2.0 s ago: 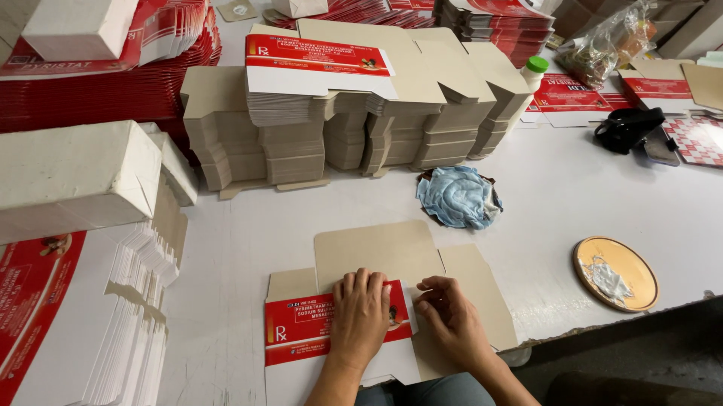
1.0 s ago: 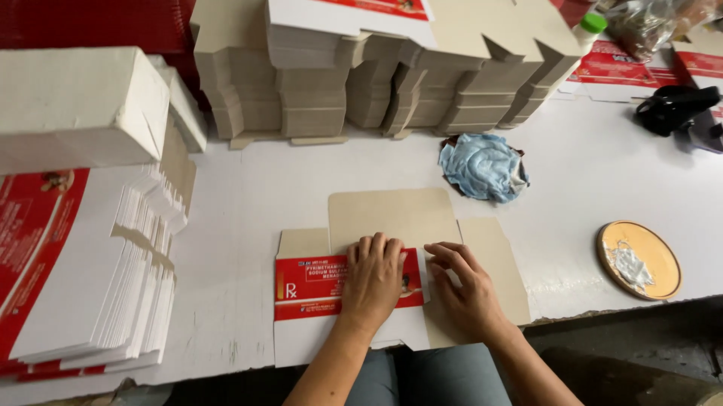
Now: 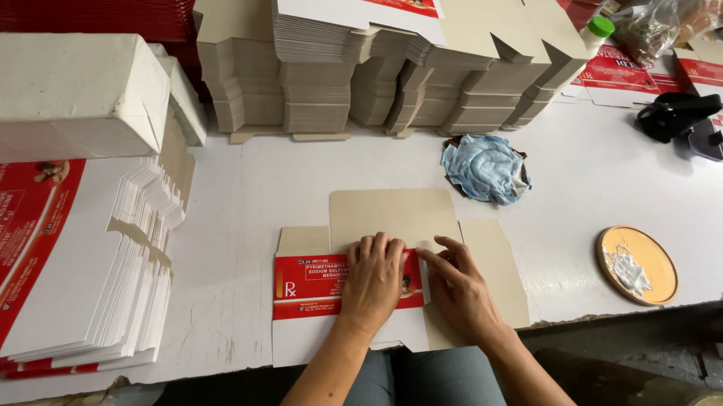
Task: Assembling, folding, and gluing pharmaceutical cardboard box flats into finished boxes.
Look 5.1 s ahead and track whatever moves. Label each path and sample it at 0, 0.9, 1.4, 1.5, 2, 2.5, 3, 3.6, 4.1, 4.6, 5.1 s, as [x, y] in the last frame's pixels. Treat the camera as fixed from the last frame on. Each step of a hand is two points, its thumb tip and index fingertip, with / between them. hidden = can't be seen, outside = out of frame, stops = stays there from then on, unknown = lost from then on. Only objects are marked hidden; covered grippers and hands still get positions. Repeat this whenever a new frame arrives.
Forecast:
right hand: [436, 271]/[421, 248] [450, 323]/[430, 300] [439, 329]/[431, 302] [442, 315]/[434, 286] [420, 284]/[420, 248] [428, 293]/[428, 263] [443, 296]/[447, 263] [426, 341]/[425, 305] [427, 269]/[424, 231] [499, 301]/[527, 261] [534, 289]/[550, 258]

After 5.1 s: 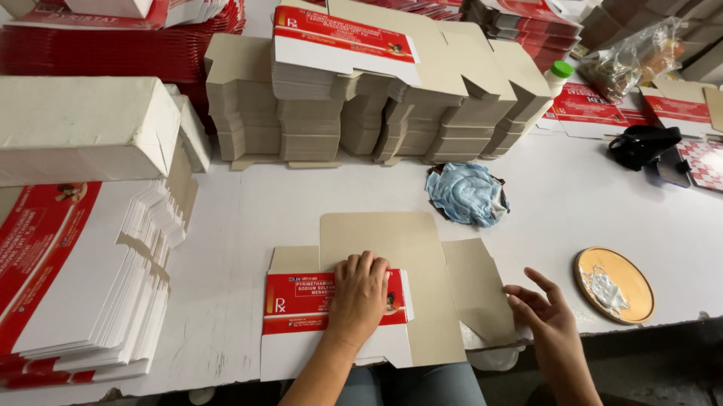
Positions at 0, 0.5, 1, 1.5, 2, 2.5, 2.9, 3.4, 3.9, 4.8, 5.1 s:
red and white cardboard box flat: [384, 293] [355, 296] [359, 288] [362, 282] [361, 292] [364, 284] [362, 294] [358, 291] [362, 294] [359, 287] [362, 285]
crumpled light blue cloth: [467, 194] [467, 194] [467, 194] [467, 194] [467, 194] [462, 184] [356, 283] [357, 297] [355, 334] [497, 186] [497, 186]
left hand: [389, 274]/[385, 268] [386, 276]/[383, 263] [390, 271]/[386, 258] [393, 271]/[388, 255] [422, 236]/[421, 224] [465, 182]/[470, 173] [393, 296]/[399, 266] [405, 303]/[399, 286] [411, 344]/[402, 318] [551, 272]/[563, 251] [507, 366]/[491, 348]
right hand: [512, 301]/[527, 272] [424, 293]/[429, 250] [413, 280]/[413, 245] [388, 325]/[415, 244] [412, 285]/[420, 255] [413, 288]/[420, 256] [415, 287]/[422, 248] [418, 290]/[420, 250] [413, 290]/[423, 249] [410, 283]/[421, 243] [414, 283]/[421, 245]

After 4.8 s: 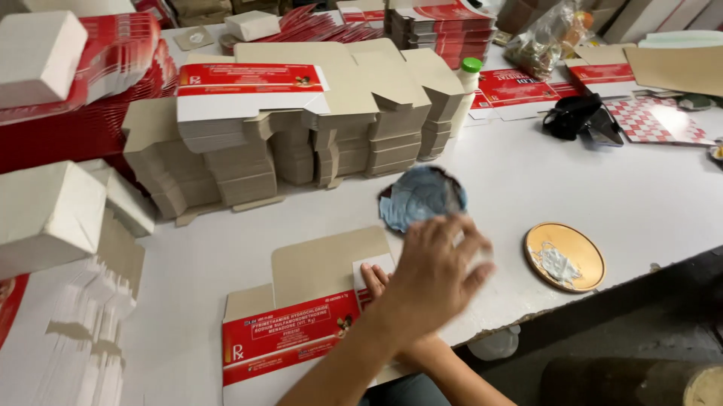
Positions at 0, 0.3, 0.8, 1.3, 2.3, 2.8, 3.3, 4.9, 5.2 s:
red and white cardboard box flat: [314, 321] [318, 318] [320, 325] [316, 318] [315, 310] [311, 313] [321, 310] [349, 229] hidden
red and white cardboard box flat: [316, 79] [316, 79] [316, 79] [316, 79] [316, 79] [316, 79] [316, 79] [328, 320] [347, 313]
left hand: [480, 272]/[487, 250] [493, 364]/[475, 348] [430, 316]/[412, 304] [441, 300]/[419, 284] [296, 322]/[258, 295] [367, 336]/[353, 293] [375, 336]/[361, 287] [201, 366]/[196, 339] [221, 317]/[219, 293]
right hand: [366, 306]/[368, 264] [370, 304]/[370, 265] [373, 305]/[373, 267] [371, 299]/[371, 261] [346, 347]/[366, 260] [364, 302]/[366, 264] [365, 274]/[368, 224] [357, 332]/[362, 283] [364, 329]/[363, 281]

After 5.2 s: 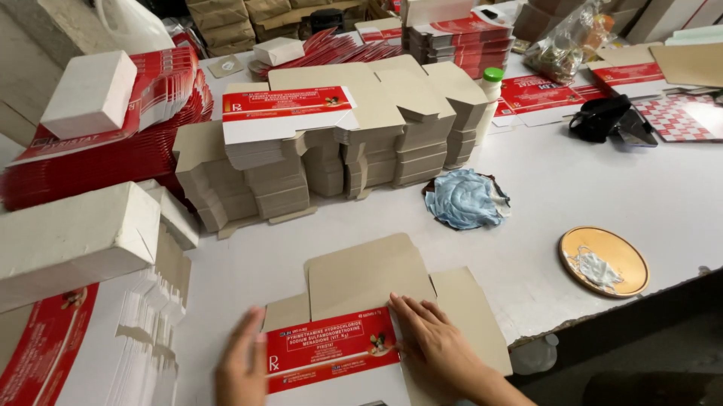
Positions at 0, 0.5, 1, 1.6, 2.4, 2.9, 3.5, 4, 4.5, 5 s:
red and white cardboard box flat: [382, 327] [372, 328] [358, 316] [364, 315] [364, 323] [359, 325] [361, 330] [358, 329] [353, 333] [352, 330]
left hand: [259, 337]/[256, 312] [308, 342]/[287, 320] [321, 343]/[296, 325] [328, 347]/[298, 323] [368, 323]/[360, 304] [365, 325]/[355, 308] [367, 324]/[355, 305] stops
right hand: [400, 343]/[396, 295] [406, 332]/[396, 293] [390, 361]/[386, 282] [389, 370]/[387, 281] [399, 359]/[406, 284] [571, 296]/[584, 272] [565, 293]/[578, 267] [414, 327]/[402, 298] [400, 329]/[377, 306] [423, 358]/[388, 333]

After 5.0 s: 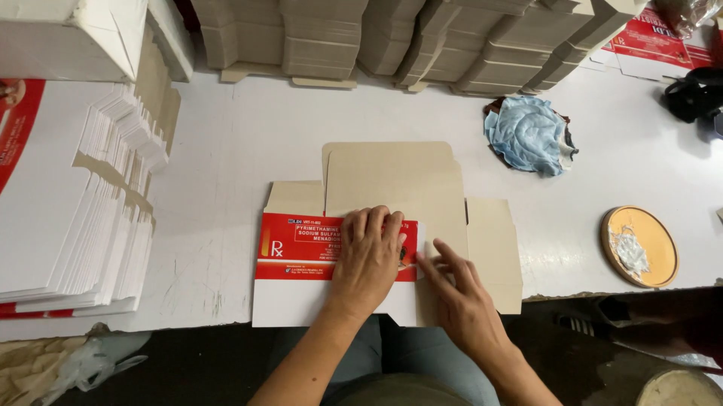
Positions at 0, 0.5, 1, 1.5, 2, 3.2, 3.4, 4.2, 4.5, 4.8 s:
right hand: [444, 289]/[419, 254] [451, 308]/[425, 269] [468, 297]/[471, 262] [464, 299]/[473, 265] [462, 299]/[475, 264] [461, 300]/[474, 266] [470, 303]/[486, 268] [617, 277]/[644, 259] stops

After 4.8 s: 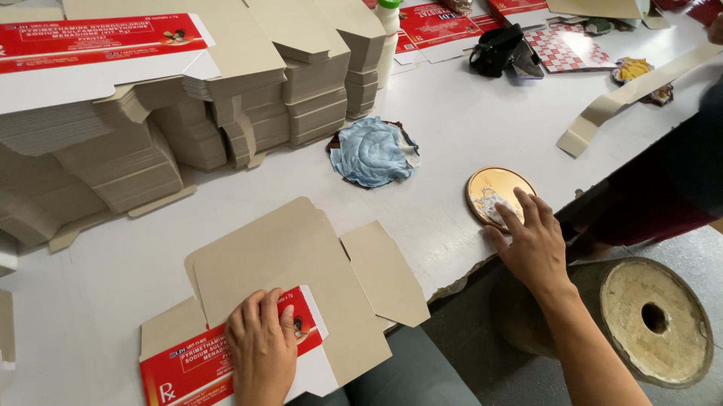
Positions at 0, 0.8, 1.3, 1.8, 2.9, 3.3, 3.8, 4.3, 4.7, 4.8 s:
right hand: [488, 233]/[499, 207] [459, 239]/[466, 221] [332, 301]/[313, 287] [325, 298]/[302, 287] [371, 343]/[330, 329] [367, 345]/[329, 334] [322, 333]/[307, 295] [404, 277]/[409, 236] [419, 275]/[432, 227] [422, 275]/[435, 221]

